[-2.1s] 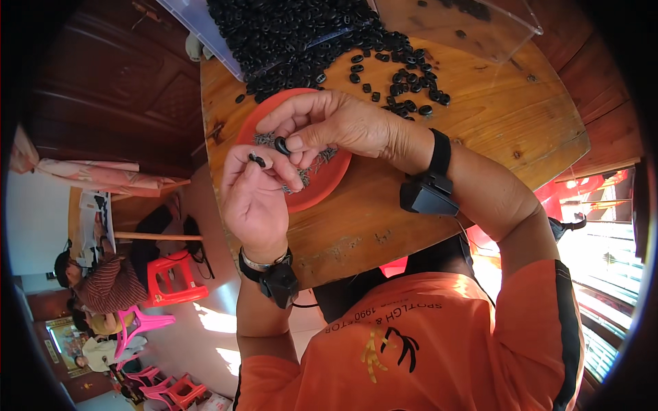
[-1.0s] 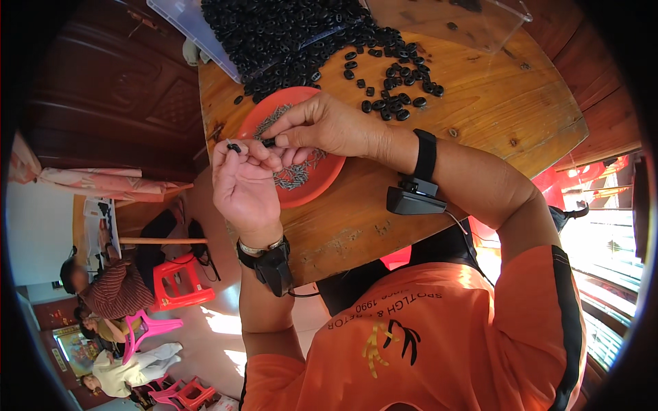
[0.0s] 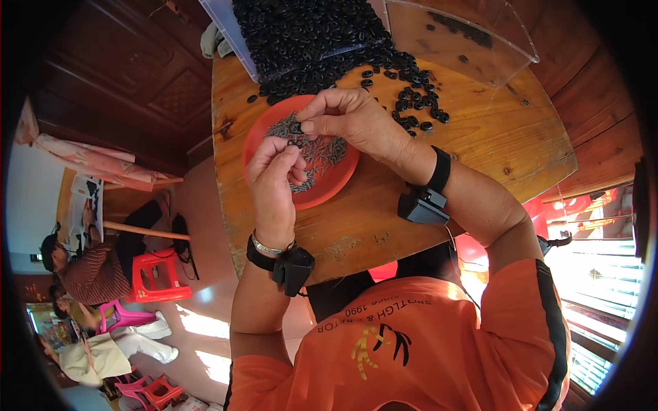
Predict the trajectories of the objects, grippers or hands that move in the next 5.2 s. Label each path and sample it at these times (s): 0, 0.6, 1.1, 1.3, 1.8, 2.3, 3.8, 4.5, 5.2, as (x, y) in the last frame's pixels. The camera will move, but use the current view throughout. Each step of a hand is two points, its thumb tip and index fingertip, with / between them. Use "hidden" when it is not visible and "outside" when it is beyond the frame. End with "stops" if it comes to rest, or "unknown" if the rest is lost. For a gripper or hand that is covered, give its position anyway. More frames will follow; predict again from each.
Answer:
black oval plastic cord-lock shell: (298, 128) (292, 139) (292, 141) (290, 138) (291, 138) (288, 147) (288, 157) (292, 154) (290, 145)
left hand: (291, 147)/(295, 151) (291, 148)/(295, 156) (289, 148)/(295, 154) (288, 147)/(294, 155) (297, 150)/(289, 139) (294, 158)/(279, 133) (284, 165)/(285, 154) (279, 152)/(286, 163) (302, 158)/(287, 138)
right hand: (307, 127)/(300, 122) (303, 140)/(295, 134) (302, 157)/(291, 135) (301, 156)/(287, 135) (308, 149)/(287, 130) (306, 163)/(283, 134) (308, 168)/(281, 151) (309, 164)/(282, 149) (308, 153)/(283, 135)

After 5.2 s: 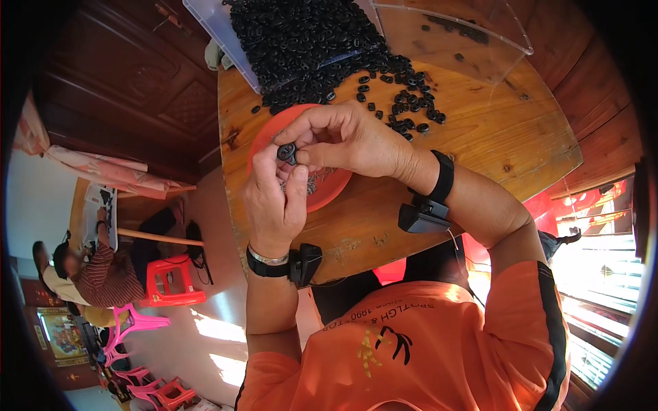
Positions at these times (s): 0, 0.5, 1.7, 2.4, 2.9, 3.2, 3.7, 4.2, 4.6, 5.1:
black oval plastic cord-lock shell: (287, 153) (283, 156) (285, 152) (300, 153) (305, 155) (361, 27) hidden hidden hidden hidden
small black plastic plunger insert: hidden hidden hidden hidden hidden hidden hidden hidden (333, 111) (299, 149)
left hand: (299, 165)/(284, 146) (291, 166)/(280, 145) (285, 155)/(291, 168) (287, 153)/(302, 162) (289, 153)/(308, 168) (284, 154)/(302, 158) (292, 155)/(305, 162) (300, 154)/(311, 161) (294, 152)/(304, 154) (298, 154)/(303, 156)
right hand: (303, 160)/(279, 145) (298, 165)/(277, 146) (297, 160)/(280, 150) (306, 164)/(292, 148) (306, 165)/(300, 155) (368, 40)/(366, 26) (377, 88)/(382, 83) (378, 111)/(379, 106) (340, 109)/(335, 105) (306, 146)/(300, 141)

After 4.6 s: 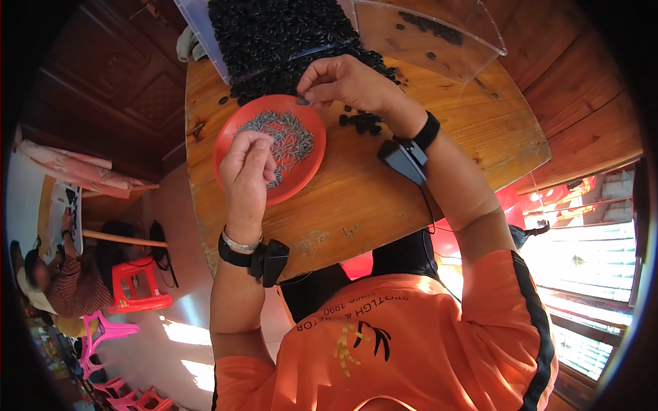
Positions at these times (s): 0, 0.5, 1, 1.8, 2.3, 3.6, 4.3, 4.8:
small black plastic plunger insert: (303, 102) (268, 138) (263, 137) (264, 137) (266, 148) (247, 138) (268, 141) (264, 142)
left hand: (263, 141)/(273, 143) (266, 142)/(271, 145) (266, 139)/(271, 145) (267, 143)/(270, 146) (254, 142)/(269, 141) (249, 142)/(254, 146) (270, 145)/(274, 148) (265, 147)/(268, 152)
right hand: (310, 99)/(306, 96) (275, 134)/(269, 130) (271, 137)/(269, 132) (271, 135)/(269, 137) (275, 147)/(268, 137) (299, 152)/(299, 145) (273, 117)/(272, 122) (268, 128)/(271, 136)

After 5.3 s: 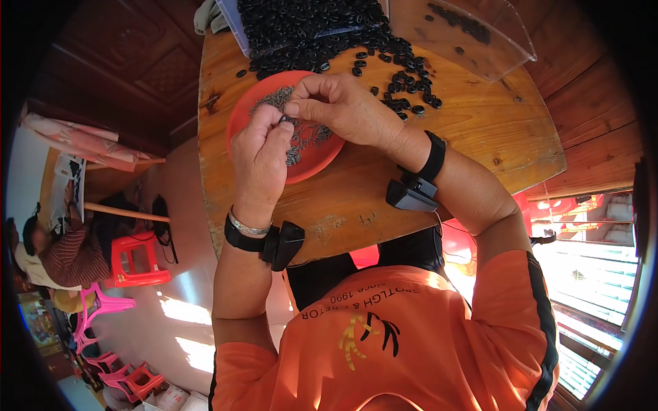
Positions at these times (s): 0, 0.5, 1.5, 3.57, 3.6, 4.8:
left hand: (284, 124)/(286, 129) (284, 123)/(290, 126) (278, 123)/(281, 124) (266, 118)/(276, 120) (265, 118)/(275, 120) (280, 123)/(284, 129)
right hand: (287, 111)/(293, 117) (284, 114)/(287, 119) (383, 79)/(387, 77) (298, 129)/(283, 115) (298, 129)/(283, 115) (303, 102)/(290, 100)

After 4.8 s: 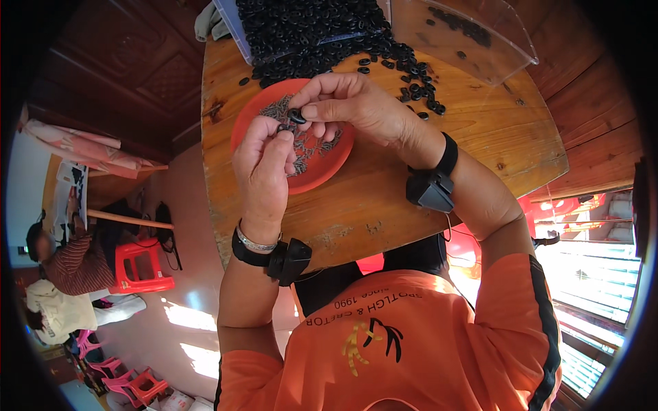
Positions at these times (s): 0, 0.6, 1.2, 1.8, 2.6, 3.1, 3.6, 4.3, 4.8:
black oval plastic cord-lock shell: (297, 116) (291, 122) (283, 119) (285, 117) (288, 124) (281, 130) (284, 128) (290, 120) (288, 119)
left hand: (285, 133)/(289, 140) (288, 134)/(291, 142) (280, 129)/(291, 129) (286, 130)/(285, 124) (281, 131)/(284, 133) (270, 132)/(279, 138) (273, 131)/(282, 134) (298, 132)/(283, 116) (295, 134)/(281, 116)
right hand: (307, 112)/(295, 110) (303, 122)/(289, 113) (298, 138)/(279, 113) (298, 136)/(280, 112) (299, 137)/(278, 120) (297, 143)/(275, 128) (296, 135)/(277, 121) (303, 123)/(285, 114) (303, 127)/(283, 113)

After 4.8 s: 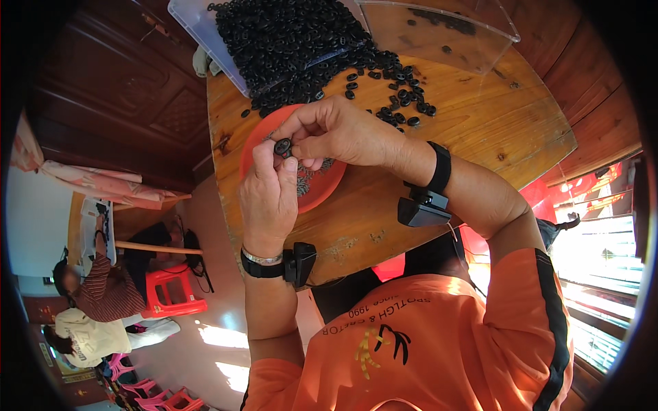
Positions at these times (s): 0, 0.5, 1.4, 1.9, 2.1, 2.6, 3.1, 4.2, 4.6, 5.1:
black oval plastic cord-lock shell: (283, 147) (280, 148) (277, 156) (367, 6) hidden hidden hidden hidden hidden hidden
left hand: (291, 159)/(277, 144) (285, 157)/(276, 143) (282, 161)/(284, 149) (285, 154)/(281, 144) (291, 156)/(288, 151) (300, 159)/(300, 159) (294, 156)/(296, 157) (267, 152)/(275, 153) (273, 154)/(280, 154) (273, 155)/(281, 159)
right hand: (296, 153)/(276, 143) (291, 154)/(272, 143) (284, 157)/(269, 152) (375, 21)/(368, 14) (396, 13)/(395, 2) (371, 110)/(373, 106) (371, 117)/(369, 110) (313, 148)/(306, 138) (325, 153)/(322, 147) (323, 170)/(319, 165)

